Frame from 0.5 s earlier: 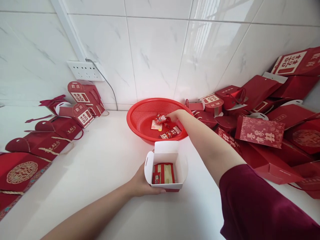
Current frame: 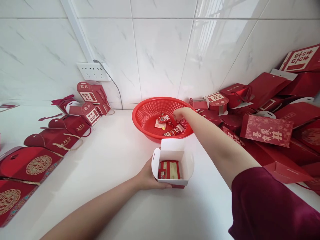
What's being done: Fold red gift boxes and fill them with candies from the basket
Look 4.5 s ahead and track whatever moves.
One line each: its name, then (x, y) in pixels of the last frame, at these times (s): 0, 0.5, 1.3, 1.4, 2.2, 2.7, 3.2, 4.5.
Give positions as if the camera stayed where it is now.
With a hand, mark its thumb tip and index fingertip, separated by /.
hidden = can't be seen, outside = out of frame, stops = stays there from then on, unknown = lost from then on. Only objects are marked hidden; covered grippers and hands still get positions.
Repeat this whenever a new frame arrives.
small red candy packet: (180, 126) (179, 124) (181, 173) (181, 173) (181, 173) (181, 173) hidden hidden
left hand: (170, 189)/(166, 151) (171, 188)/(171, 160) (169, 193)/(170, 156) (161, 189)/(167, 153) (159, 187)/(162, 151) (161, 185)/(158, 151) (153, 194)/(159, 155) (170, 188)/(172, 161)
right hand: (172, 121)/(175, 121) (181, 117)/(173, 118) (206, 171)/(198, 147) (205, 192)/(200, 150) (189, 178)/(197, 154) (190, 186)/(193, 188) (182, 184)/(176, 178) (180, 193)/(174, 179)

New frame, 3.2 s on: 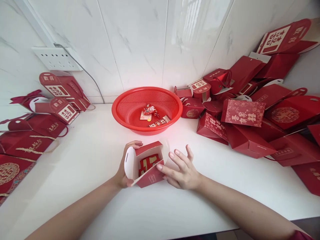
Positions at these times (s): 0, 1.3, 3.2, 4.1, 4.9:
red gift box with white flaps: (148, 165) (145, 161) (43, 95) (51, 94) (52, 95)
left hand: (130, 189)/(139, 149) (151, 180)/(152, 154) (40, 90)/(18, 82) (58, 92)/(37, 85) (125, 104)/(125, 96)
right hand: (164, 174)/(157, 170) (162, 183)/(153, 172) (163, 173)/(153, 164) stops

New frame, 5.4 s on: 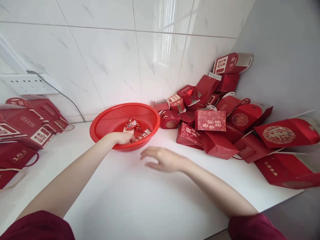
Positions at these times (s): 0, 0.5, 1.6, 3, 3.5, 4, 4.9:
red gift box with rope handles: (170, 119) (171, 119) (133, 191) (141, 184) (138, 177) (130, 190) (136, 184)
left hand: (133, 146)/(136, 146) (135, 145)/(134, 145) (127, 179)/(128, 184) (135, 182)/(132, 178) (119, 168)/(127, 166) (123, 173)/(127, 176) (130, 195)/(125, 182)
right hand: (148, 165)/(142, 162) (164, 123)/(161, 118) (142, 197)/(145, 198) (145, 178)/(152, 180) (160, 154)/(160, 153) (135, 182)/(129, 187) (152, 189)/(137, 166)

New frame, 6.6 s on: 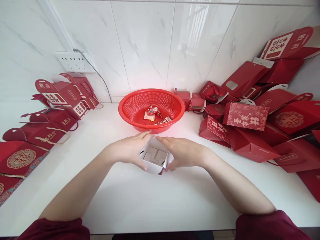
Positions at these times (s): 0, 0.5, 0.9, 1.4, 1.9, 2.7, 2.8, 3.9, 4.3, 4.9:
red gift box with rope handles: (155, 156) (164, 155) (160, 148) (160, 148) (161, 146) stops
red cartoon snack packet: (153, 111) (153, 111) (153, 111) (149, 111) (160, 114) (179, 111) (182, 110) (175, 111) (161, 136) (164, 144)
left hand: (149, 171)/(156, 137) (161, 166)/(162, 132) (160, 157)/(156, 130) (159, 158)/(157, 133) stops
right hand: (169, 170)/(155, 138) (178, 148)/(176, 146) (177, 117)/(176, 119) (147, 112)/(149, 110) (152, 117)/(154, 111) (178, 104)/(176, 108) (181, 103)/(180, 107) (169, 120)/(172, 106) (168, 137)/(160, 121) (171, 134)/(168, 138)

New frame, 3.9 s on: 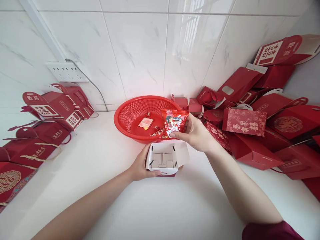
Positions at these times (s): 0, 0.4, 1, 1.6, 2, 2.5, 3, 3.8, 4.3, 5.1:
red cartoon snack packet: (174, 124) (161, 151) (164, 158) stops
long red wrapped candy bar: (157, 133) (157, 133) (157, 133) (157, 133) (157, 133) (157, 133) (157, 133) (152, 130) (140, 126) (140, 126)
small red twist-wrapped candy: (157, 128) (157, 128) (157, 128) (150, 132) (143, 133) (162, 127) (169, 147) hidden hidden hidden
right hand: (169, 134)/(171, 118) (168, 152)/(159, 134) (172, 147)/(168, 151) (150, 140)/(150, 136) (144, 138)/(143, 143) (165, 130)/(157, 129) (174, 132)/(164, 126) (158, 134)/(156, 134) (150, 116)/(146, 115) (156, 121)/(157, 120)

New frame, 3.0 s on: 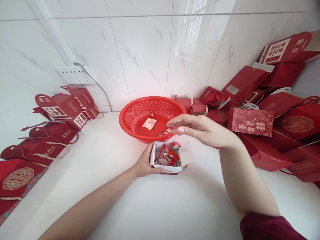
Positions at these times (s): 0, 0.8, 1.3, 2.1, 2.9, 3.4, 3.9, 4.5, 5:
red gift box with rope handles: (167, 159) (168, 158) (167, 158) (166, 158) (169, 164) (170, 168) (169, 169) (164, 175) (163, 177)
long red wrapped candy bar: (165, 133) (156, 130) (144, 126) stops
left hand: (165, 172)/(162, 141) (164, 174)/(161, 142) (162, 174)/(160, 142) (163, 173)/(161, 141) (159, 178)/(161, 141) (147, 170)/(151, 152) (159, 188)/(161, 165) (154, 170)/(155, 160) (156, 178)/(161, 164)
right hand: (180, 131)/(170, 125) (162, 133)/(160, 133) (154, 115)/(150, 114) (160, 120)/(161, 120) (199, 154)/(191, 137) (194, 201)/(197, 146) (185, 201)/(183, 153) (182, 170)/(183, 151) (179, 185)/(171, 173)

